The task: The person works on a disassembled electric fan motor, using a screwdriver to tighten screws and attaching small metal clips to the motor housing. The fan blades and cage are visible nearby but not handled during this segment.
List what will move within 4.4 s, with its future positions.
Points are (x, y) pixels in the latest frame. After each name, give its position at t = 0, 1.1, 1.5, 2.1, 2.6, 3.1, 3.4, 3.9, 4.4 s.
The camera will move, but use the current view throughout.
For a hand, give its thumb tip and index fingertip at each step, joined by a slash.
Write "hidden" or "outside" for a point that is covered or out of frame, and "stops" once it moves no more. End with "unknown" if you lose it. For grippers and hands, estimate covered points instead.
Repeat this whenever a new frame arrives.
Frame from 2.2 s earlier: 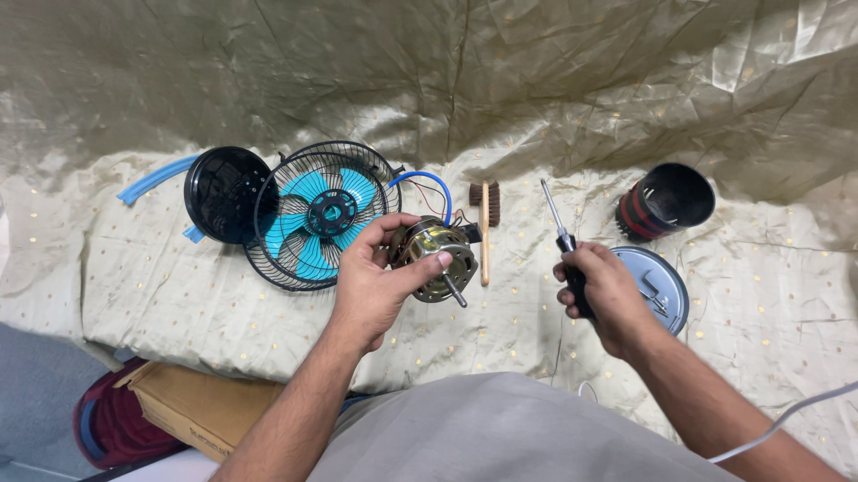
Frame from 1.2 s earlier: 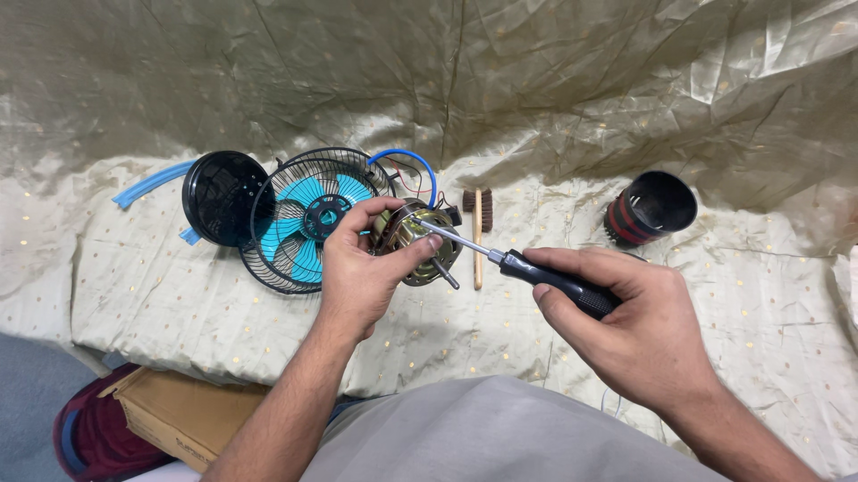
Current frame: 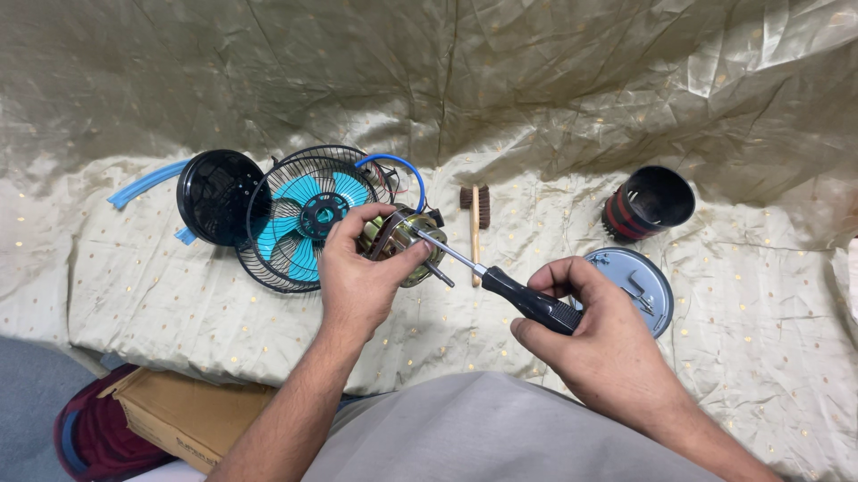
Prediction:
metal fan motor with blue cable: (406, 246) (402, 255) (404, 257) (404, 258) (404, 259) (406, 261) (404, 261) (401, 267) (399, 276)
black-handled screwdriver: (493, 278) (490, 278) (488, 281) (490, 281) (489, 284) (485, 289) (485, 287) (479, 291) (472, 306)
left hand: (424, 250)/(395, 216) (422, 257)/(395, 221) (422, 260)/(398, 225) (424, 259)/(398, 229) (427, 260)/(397, 230) (426, 260)/(398, 231) (423, 259)/(395, 230) (419, 265)/(392, 236) (419, 273)/(391, 246)
right hand: (514, 321)/(532, 289) (516, 297)/(526, 311) (508, 298)/(525, 311) (507, 291)/(514, 311) (496, 308)/(521, 309) (501, 316)/(520, 301) (492, 317)/(521, 295) (492, 317)/(518, 305) (477, 333)/(506, 317)

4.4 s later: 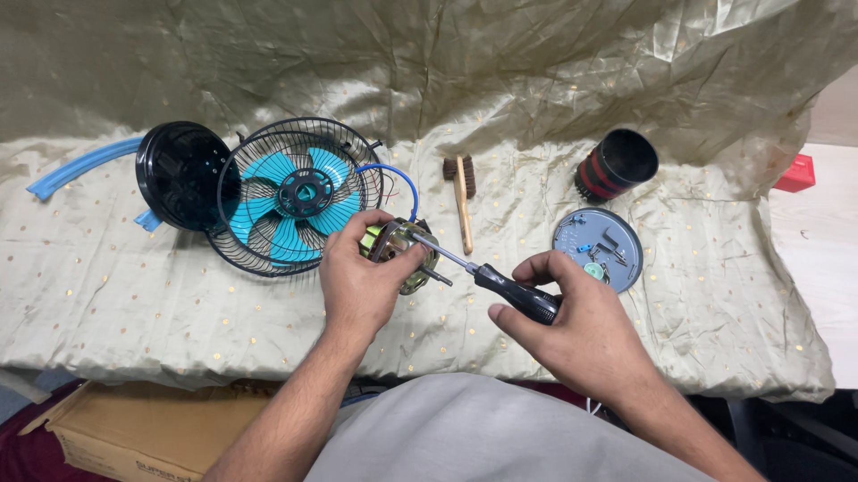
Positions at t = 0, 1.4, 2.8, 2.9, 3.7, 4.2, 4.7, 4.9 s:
metal fan motor with blue cable: (401, 254) (405, 245) (396, 237) (396, 237) (391, 234) (390, 233) (391, 240) (390, 240)
black-handled screwdriver: (487, 276) (489, 268) (478, 247) (478, 248) (471, 247) stops
left hand: (422, 250)/(389, 224) (426, 242)/(397, 217) (417, 231)/(391, 211) (417, 229)/(390, 210) (413, 227)/(387, 204) (410, 225)/(386, 206) (410, 231)/(384, 212) (411, 233)/(385, 214)
right hand: (498, 299)/(517, 283) (500, 295)/(520, 273) (502, 271)/(518, 249) (502, 259)/(515, 257) (487, 289)/(510, 262) (488, 278)/(510, 256) (485, 279)/(512, 250) (493, 265)/(513, 258)

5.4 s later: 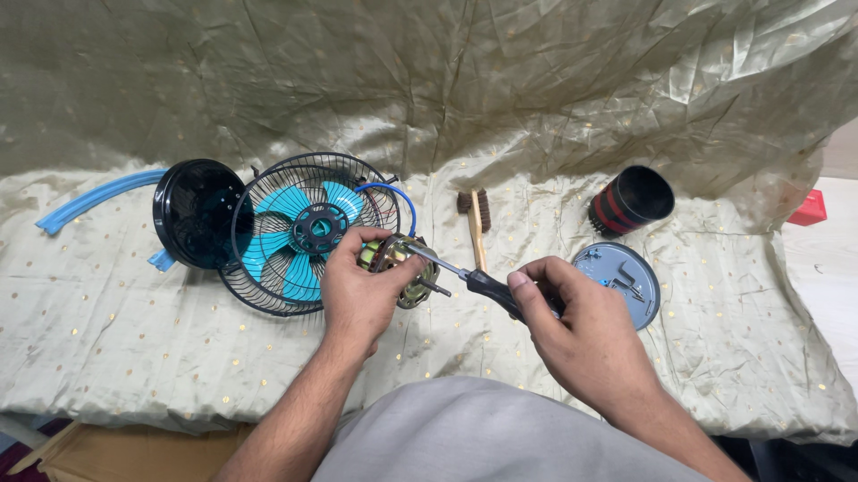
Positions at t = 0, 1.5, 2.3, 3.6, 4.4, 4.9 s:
right hand: (508, 293)/(519, 289) (497, 309)/(514, 294) (495, 321)/(522, 292) (504, 311)/(526, 281) stops

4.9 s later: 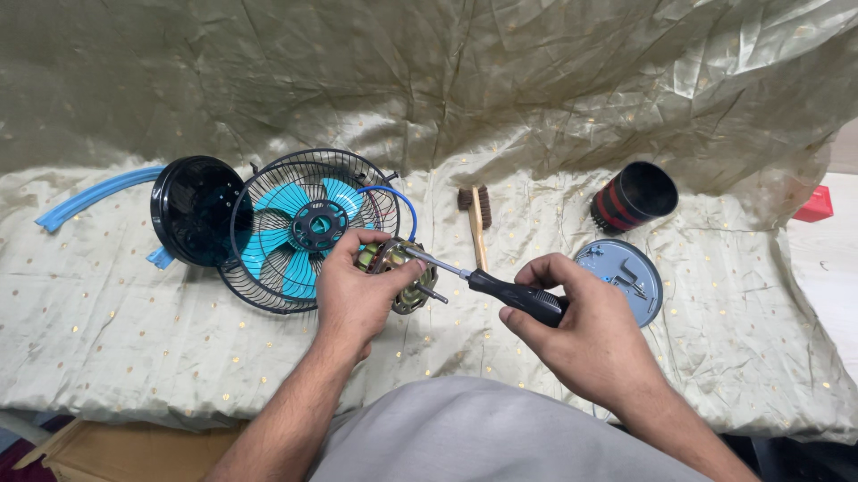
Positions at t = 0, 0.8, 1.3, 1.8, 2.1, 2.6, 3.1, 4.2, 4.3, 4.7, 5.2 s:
metal fan motor with blue cable: (399, 274) (400, 268) (406, 271) (408, 273) (406, 269) (406, 271) (406, 272) (421, 283) (421, 285) (424, 287) (431, 287)
black-handled screwdriver: (481, 281) (482, 281) (490, 285) (491, 288) (491, 282) (493, 281) (489, 287) (509, 288) (507, 284) (514, 292) (518, 297)
left hand: (421, 267)/(393, 245) (426, 264)/(396, 241) (431, 266)/(403, 243) (433, 268)/(403, 245) (431, 264)/(401, 241) (430, 267)/(400, 243) (430, 267)/(400, 242) (447, 274)/(410, 254) (445, 275)/(408, 256) (447, 277)/(410, 258) (457, 280)/(419, 255)
right hand: (507, 308)/(524, 288) (502, 309)/(521, 291) (507, 301)/(519, 303) (507, 300)/(521, 302) (511, 299)/(528, 307) (526, 305)/(540, 308) (515, 311)/(529, 315) (527, 310)/(545, 302) (530, 300)/(549, 303) (534, 315)/(548, 304) (539, 319)/(554, 308)

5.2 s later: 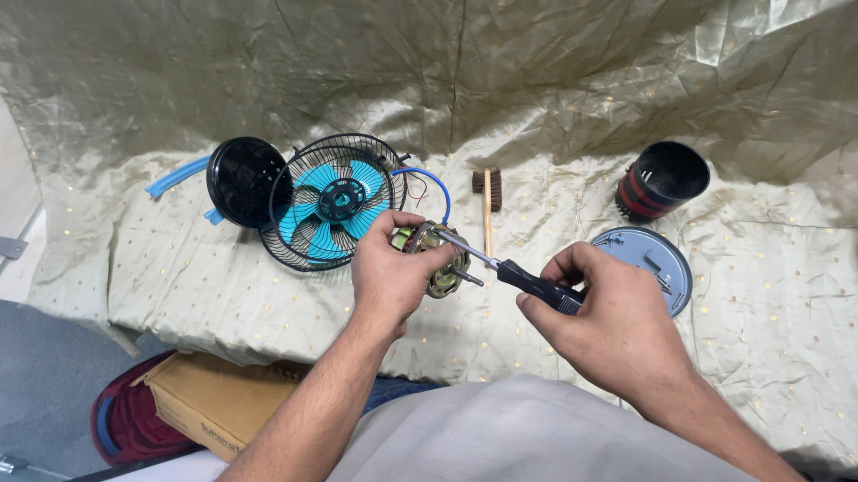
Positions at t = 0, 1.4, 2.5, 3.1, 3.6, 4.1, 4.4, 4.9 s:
right hand: (527, 295)/(552, 287) (521, 291)/(542, 267) (535, 277)/(556, 278) (523, 277)/(541, 278) (528, 281)/(543, 280) (519, 288)/(532, 286) (504, 281)/(516, 313) (511, 273)/(501, 305)

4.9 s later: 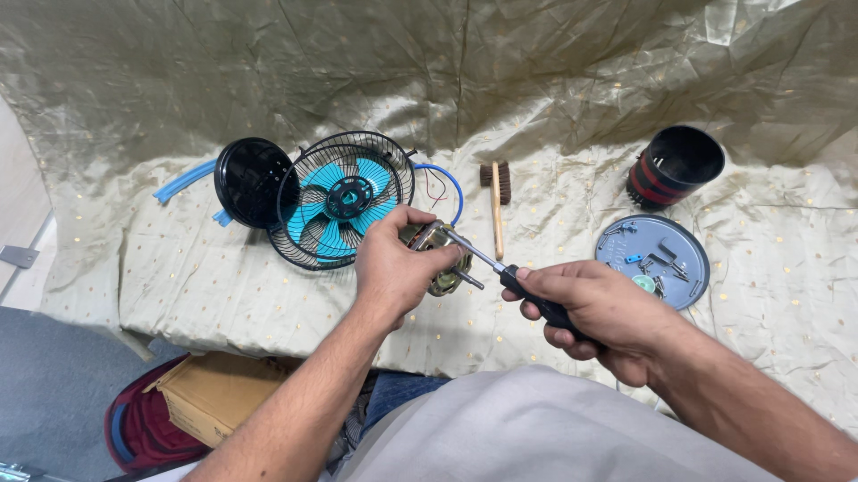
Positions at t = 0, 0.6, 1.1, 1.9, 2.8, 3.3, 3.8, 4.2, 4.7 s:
metal fan motor with blue cable: (437, 257) (414, 235) (435, 250) (478, 230) (469, 283) (450, 278) (468, 289) (468, 277) (481, 281)
black-handled screwdriver: (513, 278) (543, 296) stops
left hand: (460, 253)/(434, 227) (408, 217)/(382, 205) (415, 232)/(404, 219) (446, 215)/(444, 225) (474, 287)/(479, 259) (444, 265)/(450, 264) (469, 281)/(460, 267) (474, 265)/(456, 252) (488, 274)/(477, 254)
right hand: (517, 270)/(508, 302) (549, 312)/(557, 300) (519, 295)/(541, 272) (503, 222)/(487, 223) (491, 273)/(497, 234) (597, 255)/(601, 250) (600, 258)/(607, 251) (589, 237)/(593, 241) (510, 243)/(497, 234)

